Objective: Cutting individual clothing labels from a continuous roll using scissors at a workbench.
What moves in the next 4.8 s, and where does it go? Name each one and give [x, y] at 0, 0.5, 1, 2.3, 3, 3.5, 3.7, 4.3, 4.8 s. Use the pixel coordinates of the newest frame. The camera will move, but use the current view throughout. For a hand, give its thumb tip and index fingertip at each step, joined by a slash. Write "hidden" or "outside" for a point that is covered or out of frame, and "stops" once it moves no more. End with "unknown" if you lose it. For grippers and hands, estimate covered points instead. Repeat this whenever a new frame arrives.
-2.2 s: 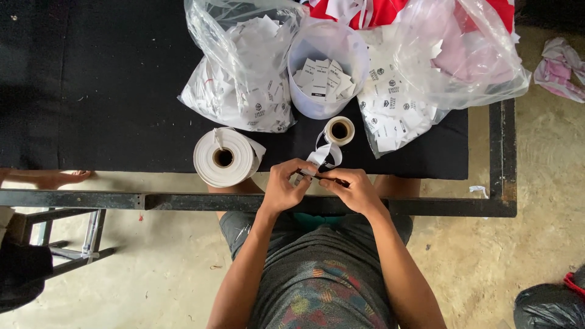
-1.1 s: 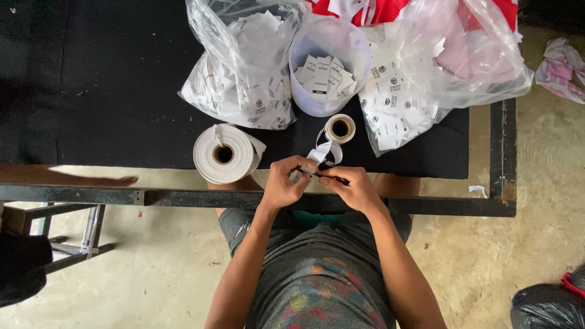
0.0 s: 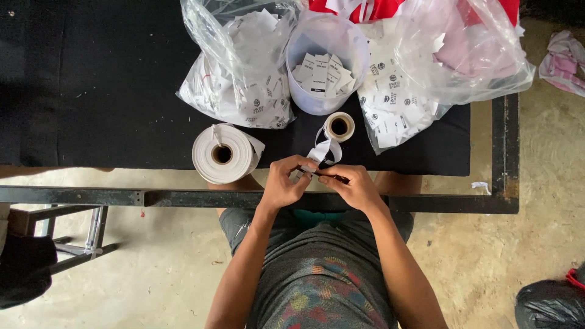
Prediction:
small black thread snips: [331, 175] [331, 175] [331, 175] [332, 176] [331, 177] [332, 177] [332, 177] [336, 173] [347, 169]
right hand: [320, 176]/[314, 171] [318, 177]/[314, 171] [319, 177]/[314, 172] [320, 176]/[316, 172] [320, 178]/[316, 173] [319, 178]/[316, 174] [320, 177]/[317, 173] [324, 175]/[324, 167] [323, 174]/[329, 165]

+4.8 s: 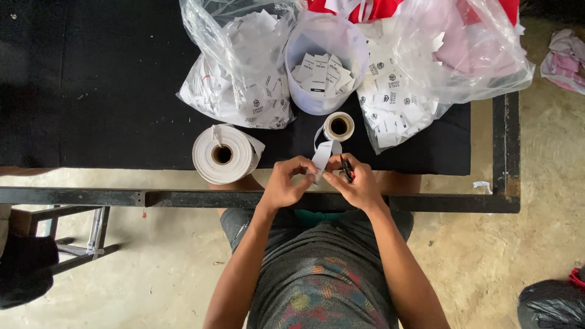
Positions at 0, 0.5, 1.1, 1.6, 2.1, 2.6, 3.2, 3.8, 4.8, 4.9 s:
small black thread snips: [346, 168] [350, 166] [351, 167] [351, 167] [351, 167] [351, 168] [356, 165] [354, 166] [333, 175] [332, 175]
left hand: [312, 178]/[317, 173] [303, 162]/[292, 183] [296, 161]/[308, 165] [293, 168]/[309, 166] [317, 185]/[310, 134] [289, 161]/[303, 186] [321, 177]/[319, 172] [322, 171]/[320, 159] [310, 171]/[317, 164] [309, 171]/[316, 165]
right hand: [323, 174]/[328, 165] [330, 170]/[339, 168] [330, 169]/[339, 169] [331, 169]/[339, 169] [331, 170]/[339, 168] [330, 169]/[338, 169] [333, 164]/[342, 163] [336, 162]/[335, 158] [320, 175]/[316, 170] [318, 175]/[316, 170]

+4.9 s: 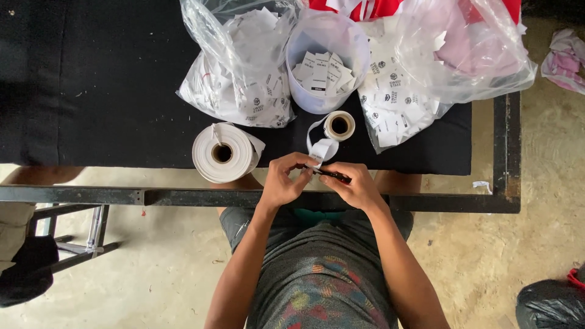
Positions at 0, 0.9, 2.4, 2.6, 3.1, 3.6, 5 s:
small black thread snips: [333, 175] [331, 175] [331, 174] [334, 172] [341, 171] [344, 174] [383, 106]
bunch of cut white labels: hidden hidden hidden hidden [321, 168] [323, 172] [345, 82]
left hand: [310, 171]/[317, 165] [311, 172]/[322, 166] [312, 174]/[322, 161] [312, 168]/[318, 151] [309, 163]/[312, 144] [280, 151]/[294, 151] [294, 154]/[293, 145]
right hand: [319, 175]/[317, 170] [317, 176]/[316, 173] [317, 177]/[318, 170] [320, 179]/[322, 170] [327, 174]/[329, 173] [330, 175]/[332, 178] [364, 101]/[364, 93]

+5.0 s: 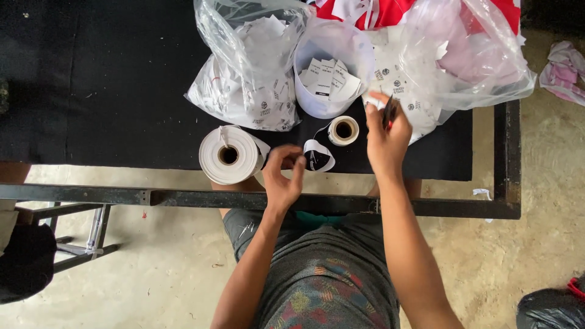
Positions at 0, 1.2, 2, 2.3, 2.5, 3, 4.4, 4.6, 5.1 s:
small black thread snips: [388, 111] [359, 175] [348, 181] [344, 181] [342, 182] [339, 180] [349, 176] stops
white label strip on small roll: [316, 151] [324, 154] [326, 159] [326, 160] [322, 157] [318, 154] [329, 153] stops
left hand: [300, 156]/[299, 148] [304, 164]/[317, 176] [304, 161]/[307, 158] [325, 169]/[321, 168] [320, 167]/[318, 164] [312, 158]/[312, 160] [323, 170]/[325, 165] stops
right hand: [370, 106]/[369, 99] [341, 169]/[343, 156] [335, 175]/[332, 174] [327, 179]/[329, 180] [328, 181]/[328, 180] [322, 182]/[322, 181] [330, 170]/[327, 165] stops

